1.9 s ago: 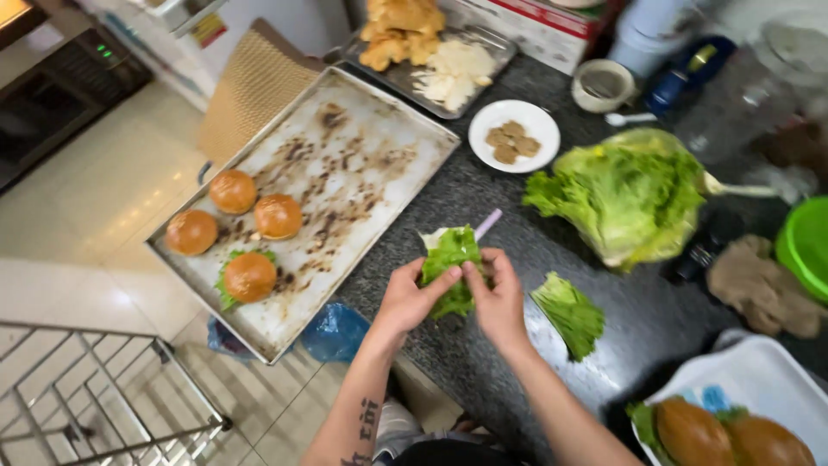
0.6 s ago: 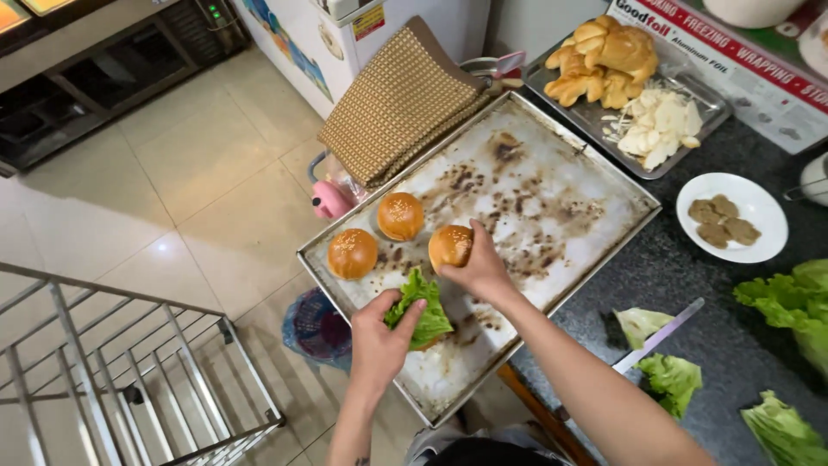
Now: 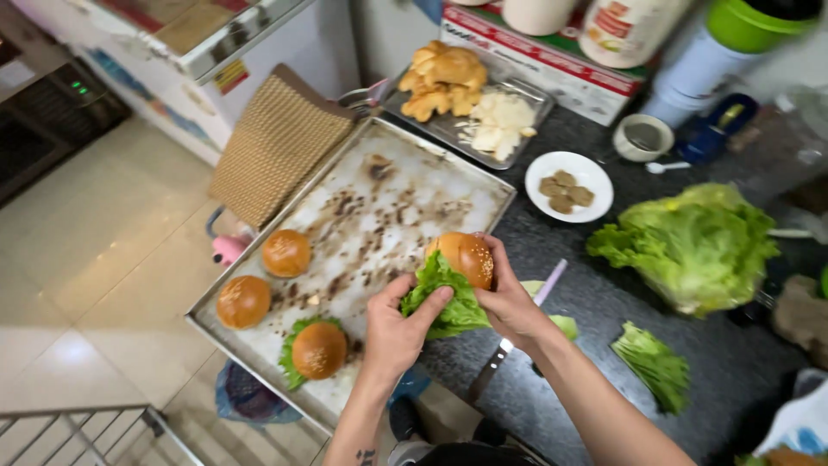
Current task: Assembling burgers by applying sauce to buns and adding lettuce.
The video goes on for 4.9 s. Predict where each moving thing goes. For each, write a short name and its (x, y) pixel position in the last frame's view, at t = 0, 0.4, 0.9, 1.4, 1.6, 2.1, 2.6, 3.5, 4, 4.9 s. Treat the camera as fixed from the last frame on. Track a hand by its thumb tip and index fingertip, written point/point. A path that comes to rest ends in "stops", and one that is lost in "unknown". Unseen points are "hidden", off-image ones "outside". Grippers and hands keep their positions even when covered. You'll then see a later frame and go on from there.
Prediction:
sesame burger bun: (464, 260) (503, 268) (523, 275) (526, 285) (533, 279) (501, 280) (442, 267) (348, 277) (362, 277) (362, 277)
green lettuce leaf: (444, 295) (482, 297) (489, 293) (486, 282) (492, 278) (466, 279) (412, 271) (322, 284) (337, 284) (337, 284)
pale green lettuce leaf: (561, 329) (561, 329) (561, 329) (561, 329) (561, 329) (561, 329) (561, 329) (561, 329) (561, 329) (583, 328)
left hand: (445, 294)/(436, 291) (485, 289)/(474, 282) (499, 291)/(484, 295) (494, 283)/(481, 245) (496, 291)/(488, 268) (449, 285)/(436, 247) (363, 292)/(343, 269) (273, 321)/(262, 303) (425, 302)/(422, 290) (603, 317)/(584, 276)
right hand: (469, 292)/(477, 233) (488, 304)/(505, 238) (522, 305)/(516, 241) (524, 315)/(514, 258) (521, 309)/(524, 246) (516, 291)/(512, 246) (443, 277)/(466, 229) (348, 280)/(374, 252) (550, 292)/(557, 279) (603, 301)/(599, 271)

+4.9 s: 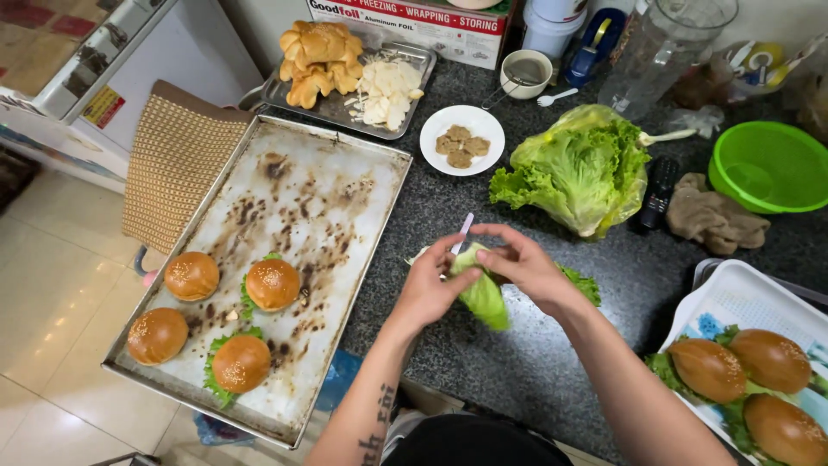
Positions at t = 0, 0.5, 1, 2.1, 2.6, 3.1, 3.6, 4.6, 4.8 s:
pale green lettuce leaf: (480, 287) (482, 275) (497, 263) (497, 277) (476, 293) (488, 286) (488, 287) (487, 304) (490, 306)
serrated knife with wooden handle: (459, 241) (459, 241) (459, 241) (459, 241) (448, 290) (428, 338) (424, 367) (408, 328) (419, 310)
left hand: (479, 276)/(462, 239) (475, 263)/(463, 261) (467, 267)/(467, 259) (445, 279)/(449, 276) (426, 337)/(412, 306) (417, 373)/(408, 363) (412, 405)/(405, 407) (403, 363)/(393, 351) (411, 332)/(402, 323)
right hand: (480, 260)/(477, 230) (489, 267)/(489, 261) (494, 266)/(493, 247) (490, 290)/(499, 269) (477, 292)/(478, 270) (475, 310)/(470, 295) (471, 314)/(465, 297) (493, 305)/(483, 275) (494, 312)/(496, 291)

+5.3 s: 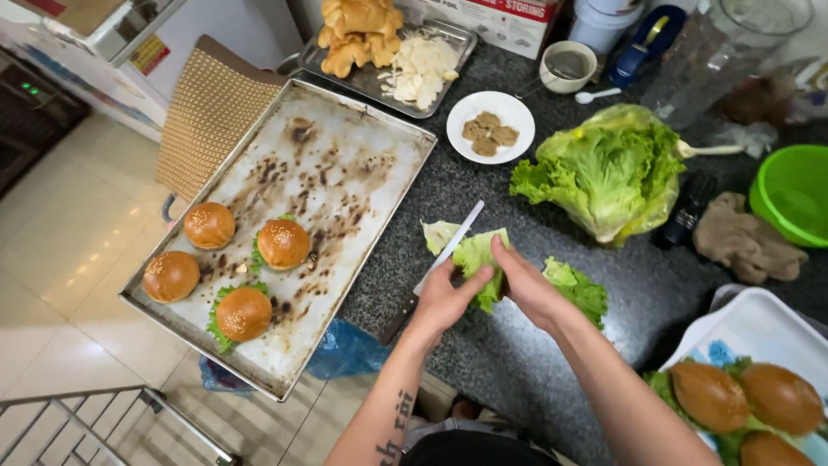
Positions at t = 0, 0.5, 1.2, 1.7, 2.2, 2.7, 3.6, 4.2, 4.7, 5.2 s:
sesame burger bun: (171, 276) (171, 276) (171, 276) (165, 264) (174, 255) (232, 240) (248, 240) (222, 262) (181, 266) (214, 270)
pale green lettuce leaf: (480, 265) (440, 248) (203, 278) (85, 338) (128, 281) (169, 255) (203, 244) (191, 261) (150, 253) (192, 256)
left hand: (491, 273)/(475, 269) (427, 227)/(421, 229) (181, 278)/(183, 283) (51, 334)/(56, 340) (90, 267)/(90, 265) (139, 244)/(140, 243) (192, 270)/(183, 242) (126, 268)/(136, 245) (147, 258)/(126, 245) (198, 259)/(187, 254)
right hand: (490, 230)/(497, 243) (443, 250)/(446, 232) (246, 252)/(255, 244) (147, 288)/(174, 232) (155, 287)/(162, 230) (203, 277)/(225, 216) (206, 279)/(236, 212) (191, 270)/(208, 220) (187, 259)/(231, 208) (327, 230)/(351, 210)

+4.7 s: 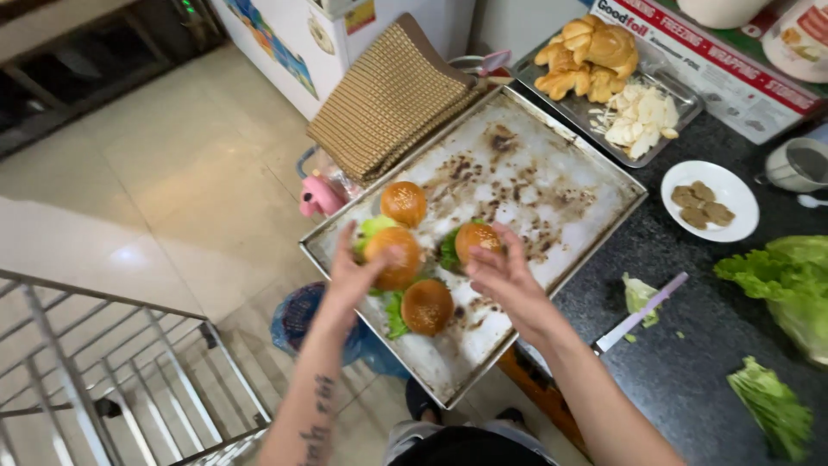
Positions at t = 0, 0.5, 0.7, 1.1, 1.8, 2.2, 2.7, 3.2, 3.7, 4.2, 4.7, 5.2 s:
sesame burger bun: (392, 258) (371, 259) stops
pale green lettuce leaf: (370, 236) (357, 239) (356, 245) (395, 284) stops
long green lettuce leaf: (772, 405) (772, 405) (772, 405) (772, 405) (767, 399) outside outside (763, 382) (753, 390) (758, 379) (779, 424) (811, 420)
left hand: (402, 249)/(351, 221) (379, 249)/(356, 236) (367, 235)/(339, 216) (542, 247)/(551, 248) (791, 395)/(768, 353) outside (796, 358)/(769, 344) (727, 366)/(703, 344) (704, 369)/(705, 350) (746, 374)/(764, 362) (747, 358)/(738, 353) (721, 310)/(705, 303)
right hand: (464, 269)/(493, 224) (575, 276)/(589, 261) (662, 307)/(670, 299) (815, 374)/outside (776, 403)/(777, 393) outside outside (808, 406)/(802, 364) (801, 397)/(806, 373) (754, 384)/(760, 358) (768, 375)/(762, 368) (782, 376)/(772, 361)

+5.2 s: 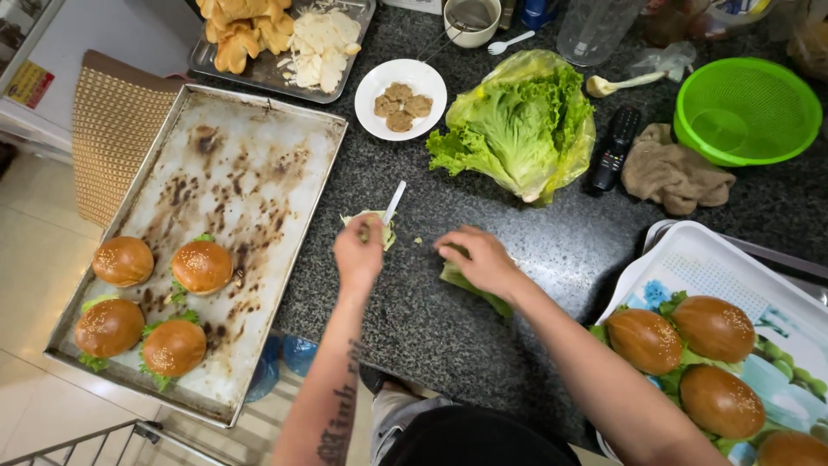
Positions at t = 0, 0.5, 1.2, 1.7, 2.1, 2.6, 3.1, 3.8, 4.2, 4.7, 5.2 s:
long green lettuce leaf: (474, 281) (480, 264) (429, 274) (453, 289) (446, 289) (436, 286) (432, 286) (430, 295) (441, 297) (443, 300) (454, 269)
serrated knife with wooden handle: (387, 215) (387, 215) (387, 215) (387, 215) (387, 215) (387, 215) (387, 215) (347, 286) (345, 293) (367, 291) (366, 282)
left hand: (377, 221)/(376, 217) (451, 269)/(431, 251) (411, 245)/(403, 243) (435, 285)/(419, 282) (429, 283)/(411, 297) (424, 285)/(407, 293) (407, 310)/(424, 298) (349, 341)/(331, 305) (329, 339)/(325, 309) (360, 333)/(351, 301) (450, 316)/(456, 289)
right hand: (440, 254)/(435, 243) (493, 275)/(524, 262) (441, 297)/(452, 267) (473, 315)/(481, 266) (466, 324)/(460, 301) (445, 304)/(446, 294) (446, 312)/(437, 292) (445, 313)/(443, 294) (493, 313)/(502, 303) (469, 316)/(483, 301) (624, 359)/(665, 330)

